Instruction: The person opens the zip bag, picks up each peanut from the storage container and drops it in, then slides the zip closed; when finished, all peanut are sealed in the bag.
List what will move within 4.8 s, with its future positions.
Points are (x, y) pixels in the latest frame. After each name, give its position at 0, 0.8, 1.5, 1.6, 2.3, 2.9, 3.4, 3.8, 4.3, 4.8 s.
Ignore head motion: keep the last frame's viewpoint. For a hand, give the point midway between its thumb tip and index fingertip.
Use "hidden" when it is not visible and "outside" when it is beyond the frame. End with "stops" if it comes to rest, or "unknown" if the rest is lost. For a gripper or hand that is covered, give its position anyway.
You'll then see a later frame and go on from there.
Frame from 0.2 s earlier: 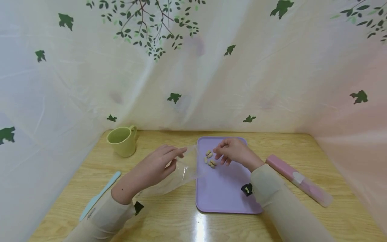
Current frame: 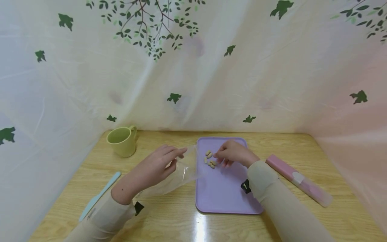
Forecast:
peanut in shell: (213, 163) (212, 163) (213, 160) (213, 159) (213, 154) (201, 158) (196, 163) (195, 165) hidden hidden
right hand: (216, 158) (213, 164) (215, 163) (215, 162) (215, 158) (204, 161) (198, 167) (197, 167) (205, 149) (213, 155)

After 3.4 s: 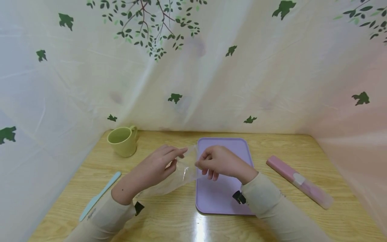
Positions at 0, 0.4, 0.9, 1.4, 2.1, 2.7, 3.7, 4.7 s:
peanut in shell: (212, 167) (212, 167) (212, 167) (212, 167) (210, 167) (210, 165) (200, 157) hidden
right hand: (199, 168) (198, 168) (206, 150) (214, 155) (212, 168) (213, 166) (202, 160) (204, 153)

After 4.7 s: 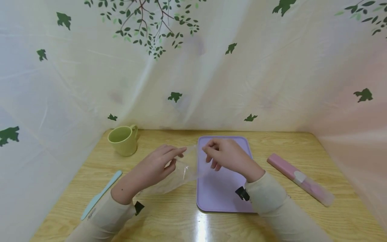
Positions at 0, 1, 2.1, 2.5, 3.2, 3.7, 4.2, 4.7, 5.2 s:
peanut in shell: (210, 155) (210, 155) (210, 155) (211, 152) (200, 154) (196, 156) (195, 156) hidden hidden
right hand: (204, 152) (212, 154) (211, 154) (212, 153) (202, 155) (198, 158) (198, 157) (204, 149) (214, 140)

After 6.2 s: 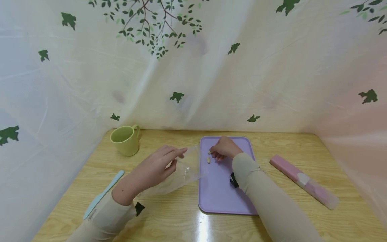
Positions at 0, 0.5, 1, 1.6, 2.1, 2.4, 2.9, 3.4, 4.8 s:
peanut in shell: (210, 152) (210, 153) (210, 145) (204, 150) (200, 154) hidden hidden hidden hidden
right hand: (212, 153) (211, 153) (211, 144) (204, 151) (201, 157) (205, 153) (212, 144) (212, 145) (210, 160)

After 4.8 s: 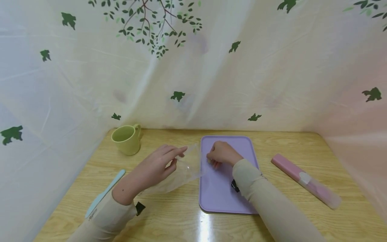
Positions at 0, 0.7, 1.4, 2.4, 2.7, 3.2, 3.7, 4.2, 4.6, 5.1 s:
clear zip bag: (175, 175) (176, 174) (177, 175) (175, 171) (173, 164) (174, 165) (171, 167) (167, 165) (165, 167) (173, 170)
peanut in shell: (209, 160) (211, 147) (197, 159) hidden hidden hidden hidden hidden hidden hidden
left hand: (182, 155) (183, 155) (184, 156) (179, 149) (173, 140) (171, 141) (167, 144) (150, 129) (152, 129) (146, 138)
right hand: (211, 160) (212, 149) (199, 160) (201, 162) (196, 168) (187, 168) (192, 165) (186, 168) (184, 175) (193, 167)

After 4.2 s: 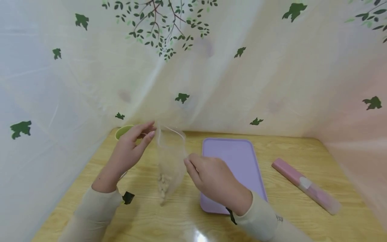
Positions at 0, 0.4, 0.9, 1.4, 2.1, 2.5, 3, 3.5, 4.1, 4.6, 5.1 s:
clear zip bag: (171, 164) (170, 166) (177, 170) (178, 173) (177, 179) (176, 182) (175, 184) (173, 187) (174, 188) (172, 173) (174, 171)
left hand: (155, 129) (157, 129) (152, 137) (148, 149) (157, 161) (160, 162) (161, 162) (169, 165) (170, 164) (165, 137) (170, 135)
right hand: (190, 168) (188, 174) (197, 166) (206, 162) (196, 166) (193, 163) (189, 166) (179, 170) (179, 165) (206, 139) (218, 149)

